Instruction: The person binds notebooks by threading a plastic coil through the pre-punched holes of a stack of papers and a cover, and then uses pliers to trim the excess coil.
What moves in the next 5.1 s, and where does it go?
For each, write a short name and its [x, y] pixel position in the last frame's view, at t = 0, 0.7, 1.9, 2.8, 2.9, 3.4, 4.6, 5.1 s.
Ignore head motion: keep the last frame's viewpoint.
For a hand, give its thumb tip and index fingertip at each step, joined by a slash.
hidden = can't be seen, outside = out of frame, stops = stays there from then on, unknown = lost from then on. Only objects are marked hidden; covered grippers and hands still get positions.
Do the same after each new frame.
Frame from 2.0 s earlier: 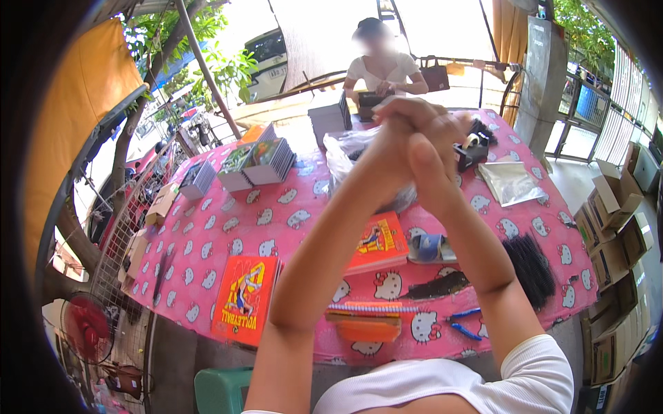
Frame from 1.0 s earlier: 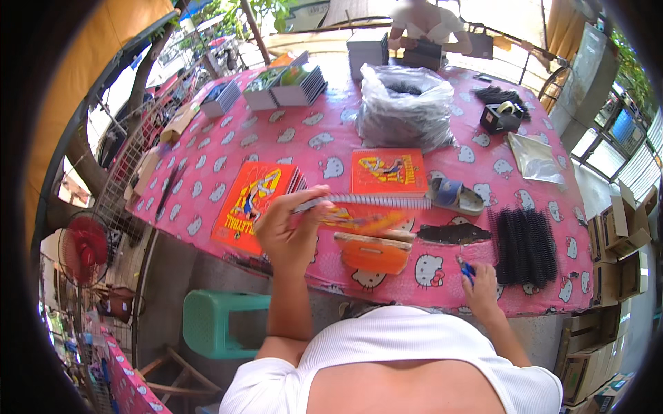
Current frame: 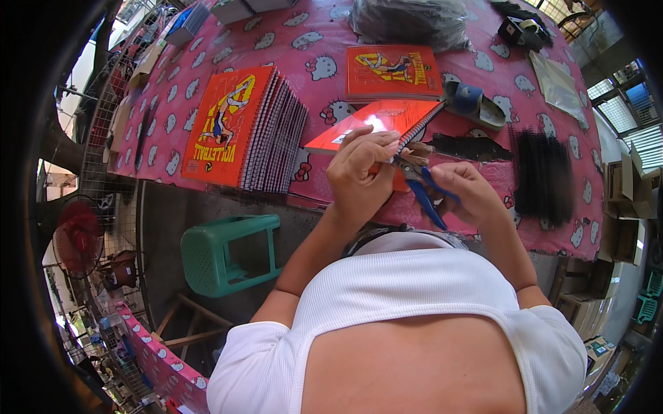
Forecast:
orange volleyball notebook: [377, 124] [223, 126] stops
orange volleyball notebook: [393, 71] [393, 71] [412, 142] [412, 194] [412, 194] [386, 165] [382, 170] [378, 160]
blue-handled pliers: [425, 186] [475, 204] stops
black plastic spiral coil: hidden hidden hidden hidden [542, 145] [465, 149] [465, 151] [455, 150]
left hand: [391, 151]/[389, 151] [175, 153]/[177, 162] [378, 141]/[356, 109] [343, 125]/[315, 108] [393, 131]/[355, 95] [447, 164]/[440, 153] [448, 157]/[431, 147] [427, 158]/[427, 152]
right hand: [435, 171]/[416, 182] [442, 71]/[457, 68] [435, 165]/[432, 154] [522, 145]/[527, 138] [537, 146]/[539, 135] [456, 151]/[457, 148] [451, 167]/[448, 153] [445, 165]/[453, 147]

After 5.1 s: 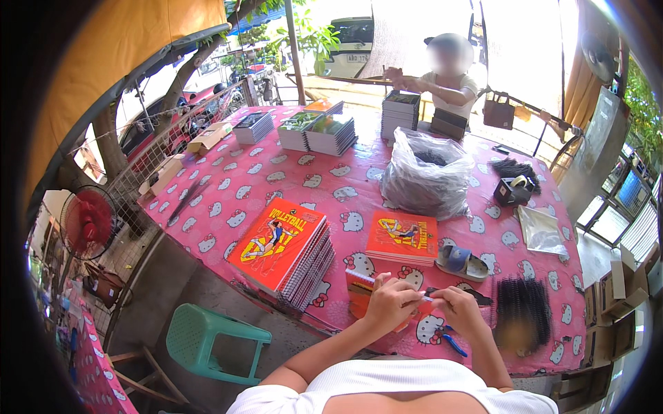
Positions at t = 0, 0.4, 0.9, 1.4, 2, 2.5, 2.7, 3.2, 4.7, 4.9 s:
blue and grey slide sandal: [462, 264] [462, 264] [462, 257] [473, 280] [438, 274] [432, 281] stops
black plastic spiral coil: [440, 296] [441, 296] [451, 307] [443, 305] [441, 298] [439, 300] [437, 297] [434, 298] [441, 312] [442, 307]
left hand: [418, 302]/[419, 298] [417, 303]/[417, 297] [420, 297]/[416, 285] [416, 304]/[407, 291] [414, 299]/[403, 288] [414, 300]/[412, 290] [413, 300]/[411, 293] [414, 300]/[415, 281] [409, 304]/[412, 295] [411, 304]/[408, 294]
right hand: [431, 307]/[439, 295] [429, 303]/[433, 297] [464, 279]/[478, 262] [461, 300]/[454, 277] [437, 287]/[435, 261] [451, 285]/[452, 268] [433, 298]/[432, 291] [425, 296]/[430, 284] [446, 298]/[449, 282] [454, 293]/[456, 281]

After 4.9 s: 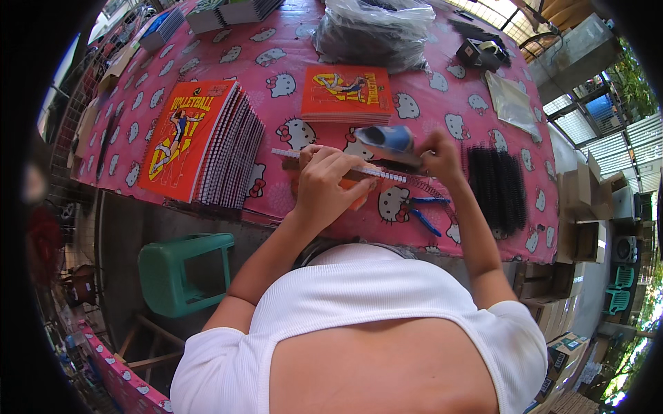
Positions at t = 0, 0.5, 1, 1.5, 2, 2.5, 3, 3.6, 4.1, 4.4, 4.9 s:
orange volleyball notebook: [340, 170] [341, 168] [345, 166] [353, 167] [344, 165] [340, 169] [310, 153] [314, 151] [304, 151] [274, 69] [190, 133]
blue-handled pliers: [422, 211] [422, 211] [422, 211] [422, 211] [422, 211] [422, 211] [421, 209] [379, 214] [414, 215] [429, 215] [429, 215]
blue and grey slide sandal: [388, 144] [368, 141] [387, 144] [402, 117] [333, 126] [355, 143] [378, 149] stops
black plastic spiral coil: [409, 181] [405, 178] [397, 173] [388, 162] [356, 155] [346, 159] [357, 155] [359, 157] [351, 149] [263, 131] [158, 122]
left hand: [368, 178]/[363, 165] [372, 177]/[359, 164] [368, 175]/[353, 158] [331, 161]/[313, 146] [302, 148]/[286, 132] [297, 146]/[292, 139] [350, 187]/[347, 179] [343, 186]/[343, 176] [347, 167]/[342, 158] [136, 205]/[121, 190] [131, 172]/[142, 168]
right hand: [419, 160]/[420, 146] [385, 165]/[388, 145] [399, 162]/[396, 145] [374, 139]/[364, 122] [351, 129]/[338, 104] [389, 162]/[390, 142] [410, 217]/[418, 197] [375, 204]/[365, 201] [387, 188]/[391, 154] [308, 46]/[302, 11] [225, 90]/[229, 70]

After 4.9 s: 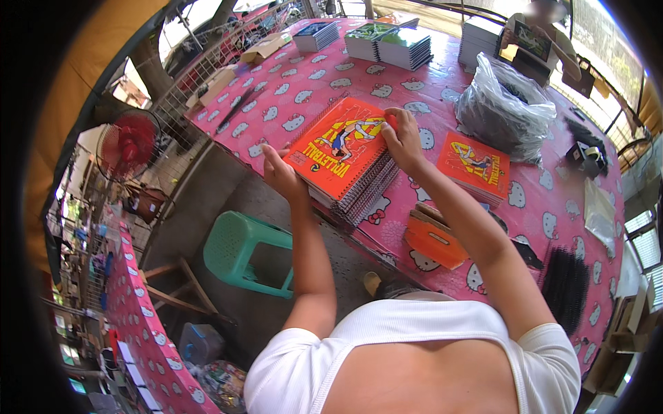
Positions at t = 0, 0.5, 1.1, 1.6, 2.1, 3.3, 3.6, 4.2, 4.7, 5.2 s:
orange volleyball notebook: [473, 165] [473, 165] [473, 165] [473, 165] [473, 165] [473, 165] [473, 165] [508, 169] [473, 232] [446, 229]
left hand: [271, 147]/[279, 150] [223, 162]/[213, 163] [202, 164]/[175, 186] [211, 151]/[176, 156] unknown
right hand: [382, 124]/[388, 108] [420, 172]/[426, 152] [466, 215]/[476, 195] [463, 228]/[474, 205] [481, 230]/[490, 207] [612, 233]/[606, 200] [535, 176]/[530, 175] [521, 202]/[529, 201] [488, 253]/[492, 243] [464, 260]/[473, 241]

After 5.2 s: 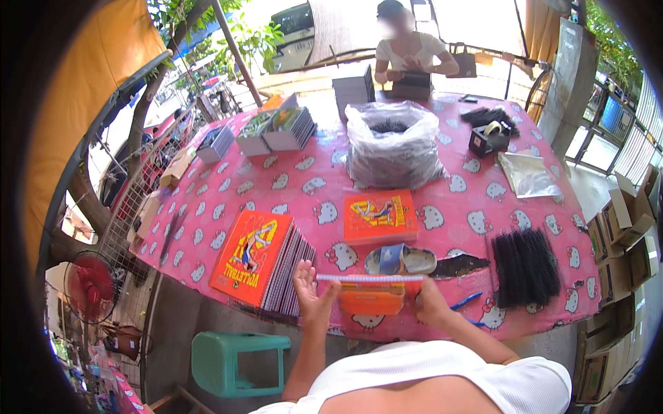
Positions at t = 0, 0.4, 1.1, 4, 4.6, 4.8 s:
blue and grey slide sandal: [401, 261] [401, 261] [401, 261] [391, 257] [396, 263] [438, 223]
black plastic spiral coil: hidden [502, 255] [436, 275] [441, 283] [434, 287] [431, 287]
left hand: [340, 279]/[311, 261] [336, 269]/[328, 257] [419, 290]/[413, 276] [407, 288]/[401, 276] [399, 289]/[387, 278] [397, 291]/[385, 281]
right hand: [406, 300]/[406, 281] [475, 257]/[487, 247] [422, 275]/[422, 267] [397, 265]/[399, 240] [417, 277]/[419, 257] [433, 255]/[430, 240]

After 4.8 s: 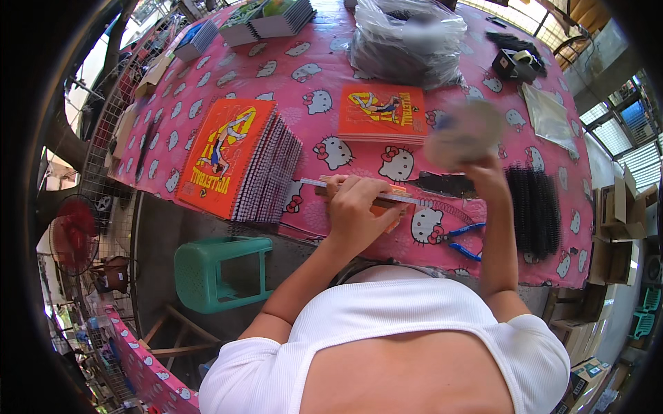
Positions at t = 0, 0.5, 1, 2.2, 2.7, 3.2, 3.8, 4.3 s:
orange volleyball notebook: [365, 197] [367, 192] [384, 191] [297, 173] [338, 174] [337, 171] [211, 161] [211, 161]
blue-handled pliers: [461, 239] [461, 239] [461, 239] [457, 242] [404, 230] [386, 227] [439, 244] hidden
blue and grey slide sandal: [464, 135] [470, 164] [377, 158] [393, 181] [393, 181] [393, 181] [393, 181] hidden
black plastic spiral coil: [435, 206] [434, 196] [400, 185] [311, 160] [383, 177] [374, 164] [257, 160] hidden
left hand: [400, 205]/[388, 191] [385, 194]/[373, 181] [357, 186]/[338, 169] [264, 218]/[240, 231] [369, 211]/[363, 204] [349, 196]/[341, 196] [175, 187]/[177, 186] [176, 171]/[189, 158]
right hand: [447, 171]/[445, 152] [442, 184]/[434, 155] [398, 172]/[388, 144] [459, 248]/[468, 219] [409, 240]/[415, 214] [400, 226]/[392, 215] [317, 98]/[316, 84] [267, 67]/[266, 80]

